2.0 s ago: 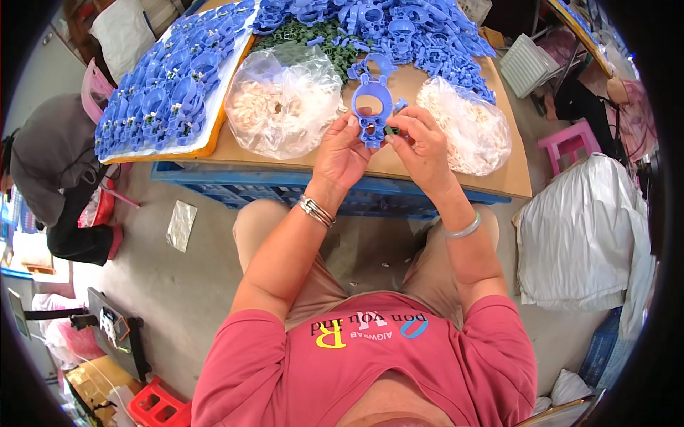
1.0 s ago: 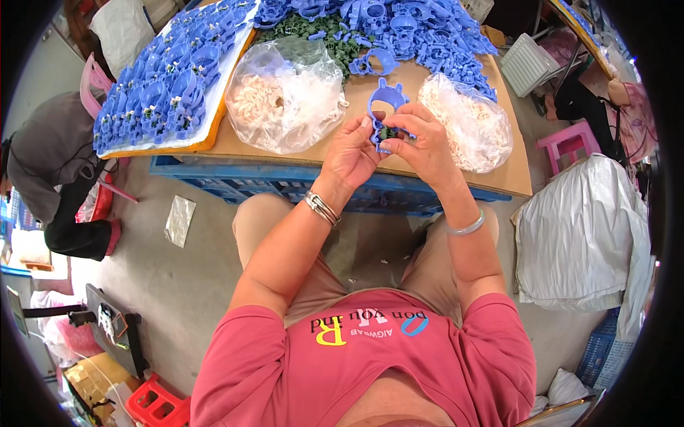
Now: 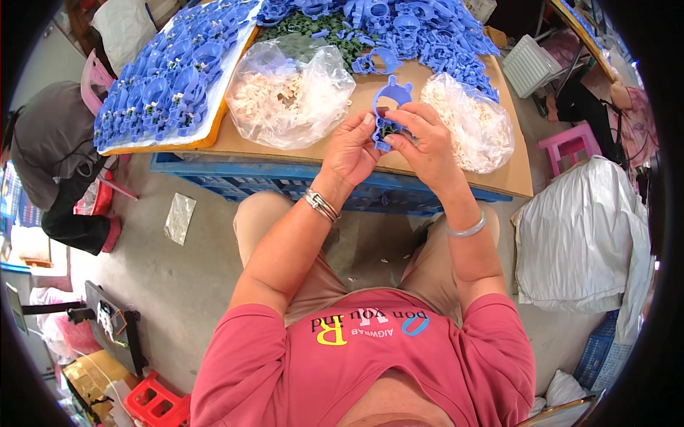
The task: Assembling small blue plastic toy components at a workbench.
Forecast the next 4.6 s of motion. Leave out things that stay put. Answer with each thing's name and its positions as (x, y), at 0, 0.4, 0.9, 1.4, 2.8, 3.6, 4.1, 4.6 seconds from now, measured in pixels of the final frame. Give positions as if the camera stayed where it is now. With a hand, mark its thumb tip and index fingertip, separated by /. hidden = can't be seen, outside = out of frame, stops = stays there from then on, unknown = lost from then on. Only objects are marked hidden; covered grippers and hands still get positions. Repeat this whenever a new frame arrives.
blue bear-shaped toy shell: (390, 110) (392, 109) (392, 109) (392, 108) (383, 101) (333, 82) (373, 98) (329, 84)
small dark green plastic insert: (389, 128) (387, 129) (387, 129) (384, 126) (379, 120) (334, 101) (369, 116) (331, 101)
left hand: (368, 114)/(381, 108) (369, 114)/(381, 108) (368, 115)/(382, 106) (370, 114)/(380, 107) (361, 110)/(373, 102) (310, 93)/(325, 84) (347, 104)/(363, 97) (310, 92)/(324, 85)
right hand: (392, 138)/(393, 121) (396, 133)/(398, 118) (397, 132)/(397, 116) (394, 133)/(395, 122) (377, 145)/(384, 126) (422, 116)/(420, 103) (371, 147)/(372, 125) (423, 125)/(418, 117)

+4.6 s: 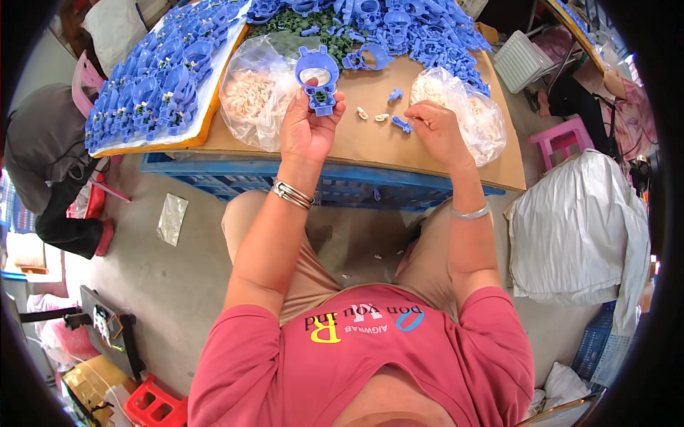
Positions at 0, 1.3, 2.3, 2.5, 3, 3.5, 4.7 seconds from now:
blue bear-shaped toy shell: (318, 80) (353, 92) (368, 99) (369, 99) (367, 96) (368, 95) (376, 98)
small dark green plastic insert: (321, 97) (350, 112) (360, 124) (359, 123) (359, 119) hidden hidden
small cream plastic toy limb: hidden (364, 103) (357, 111) (358, 111) (359, 112) (361, 114) (370, 117)
left hand: (299, 89)/(314, 81) (329, 99)/(344, 94) (345, 103)/(358, 99) (345, 103)/(359, 100) (345, 107)/(352, 94) (348, 108)/(357, 93) (354, 112)/(365, 97)
right hand: (414, 119)/(409, 112) (381, 110)/(374, 99) (365, 115)/(370, 112) (365, 114)/(370, 111) (367, 113)/(372, 112) (369, 118)/(375, 119) (378, 120)/(381, 121)

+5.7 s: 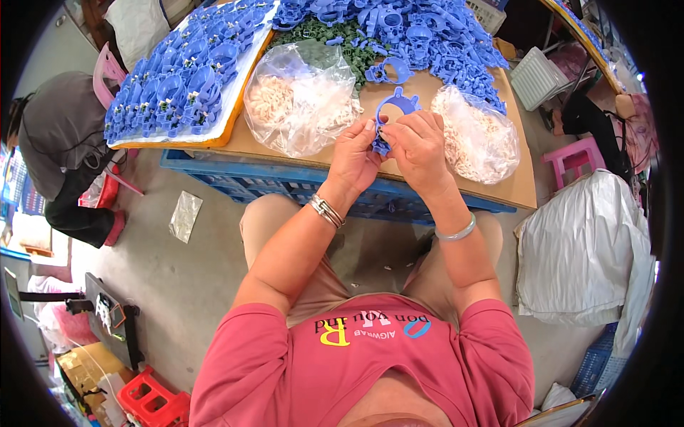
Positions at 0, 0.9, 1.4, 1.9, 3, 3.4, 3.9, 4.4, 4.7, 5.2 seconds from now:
right hand: (391, 134)/(391, 132) (391, 131)/(395, 130) (391, 132)/(394, 133) (390, 130)/(390, 133) (395, 139)/(396, 140) (390, 139)/(397, 139) (398, 137)/(403, 129) (388, 134)/(426, 92) (389, 129)/(415, 95) (403, 122)/(412, 93)

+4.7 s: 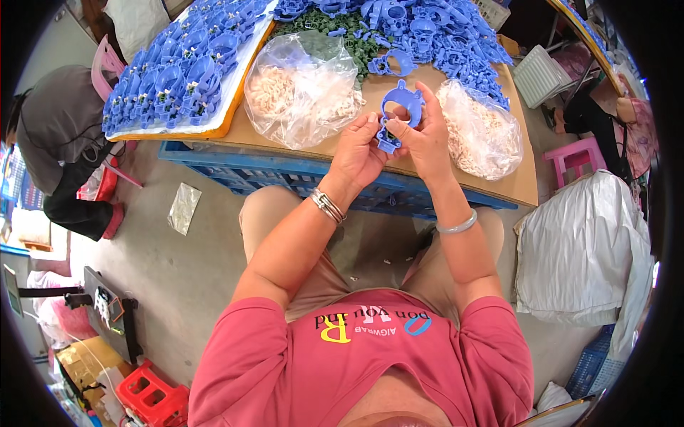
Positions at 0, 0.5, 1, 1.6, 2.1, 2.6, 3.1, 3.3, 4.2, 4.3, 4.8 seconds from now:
blue bear-shaped toy shell: (399, 114) (395, 114) (397, 113) (404, 113) (399, 114) (383, 100) (394, 107) (394, 109) (389, 111) (388, 110) (385, 108)
small dark green plastic insert: (390, 136) (386, 132) (392, 130) hidden hidden hidden hidden hidden (393, 119) stops
left hand: (375, 114)/(389, 112) (377, 114)/(390, 111) (384, 128)/(389, 111) (385, 129)/(391, 108) (380, 121)/(388, 109) (372, 121)/(377, 102) (380, 129)/(384, 107) (379, 130)/(385, 109) (379, 133)/(387, 107) (378, 133)/(386, 107) (372, 129)/(379, 104)
right hand: (390, 122)/(416, 88) (404, 114)/(413, 86) (405, 117)/(418, 87) (395, 124)/(427, 83) (396, 128)/(421, 76) (394, 128)/(395, 124) (400, 130)/(400, 129) (401, 132)/(402, 131) (397, 132)/(399, 133) (396, 130)/(399, 132) (393, 129)/(394, 129)

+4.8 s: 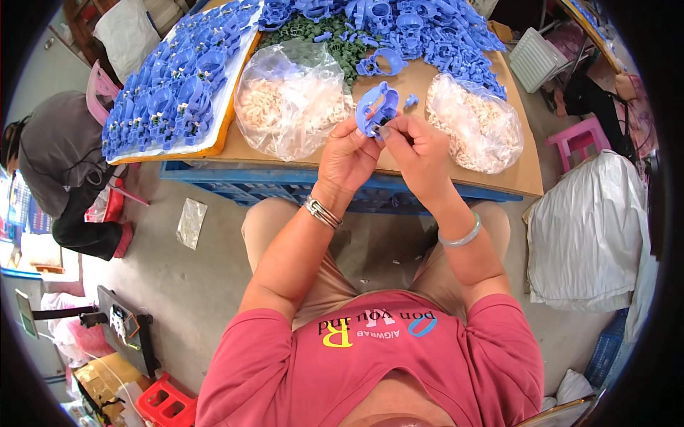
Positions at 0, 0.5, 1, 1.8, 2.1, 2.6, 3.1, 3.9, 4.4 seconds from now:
blue bear-shaped toy shell: (376, 110) (379, 112) (382, 110) (378, 111) (377, 110) (386, 111) (384, 107) (397, 113) (384, 114)
small cream plastic toy limb: (382, 129) (380, 129) (379, 129) (378, 130) (378, 129) (380, 130) (379, 124) (380, 121) (370, 120)
left hand: (365, 134)/(372, 107) (366, 134)/(373, 111) (364, 128)/(374, 112) (364, 132)/(373, 108) (364, 128)/(372, 111) (369, 128)/(375, 111) (365, 120)/(376, 110) (382, 126)/(389, 113) (373, 122)/(381, 115)
right hand: (386, 131)/(387, 131) (387, 131)/(388, 134) (389, 135)/(394, 134) (389, 133)/(394, 132) (388, 131)/(393, 131) (386, 132)/(393, 132) (392, 121)/(413, 93) (399, 119)/(410, 87) (406, 111)/(399, 91)

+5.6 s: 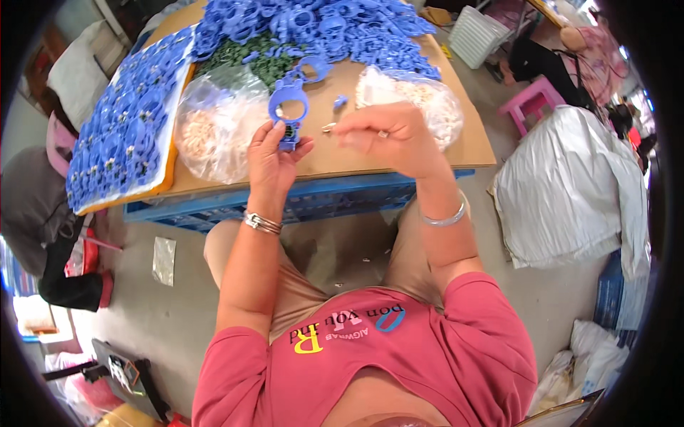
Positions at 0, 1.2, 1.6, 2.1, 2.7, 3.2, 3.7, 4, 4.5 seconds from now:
blue bear-shaped toy shell: (289, 113) (303, 111) (305, 110) (309, 111) (320, 115) (322, 115) (314, 110) (327, 111) (313, 110)
small dark green plastic insert: (289, 132) (307, 129) (308, 130) (310, 130) (320, 135) (318, 131) stops
small cream plastic toy limb: (280, 113) (295, 123) (295, 123) (299, 124) (309, 128) (313, 130) (310, 128) stops
left hand: (280, 125)/(281, 118) (300, 126)/(299, 113) (301, 126)/(302, 112) (302, 126)/(308, 110) (310, 132)/(309, 111) (316, 135)/(313, 113) (307, 126)/(311, 112) (318, 133)/(317, 113) (303, 124)/(309, 109)
right hand: (354, 137)/(348, 130) (422, 104)/(419, 103) (440, 81)/(440, 77) (347, 120)/(338, 116) (334, 126)/(327, 125) (338, 125)/(330, 122) (325, 133)/(325, 128) (328, 133)/(329, 131) (346, 117)/(344, 107)

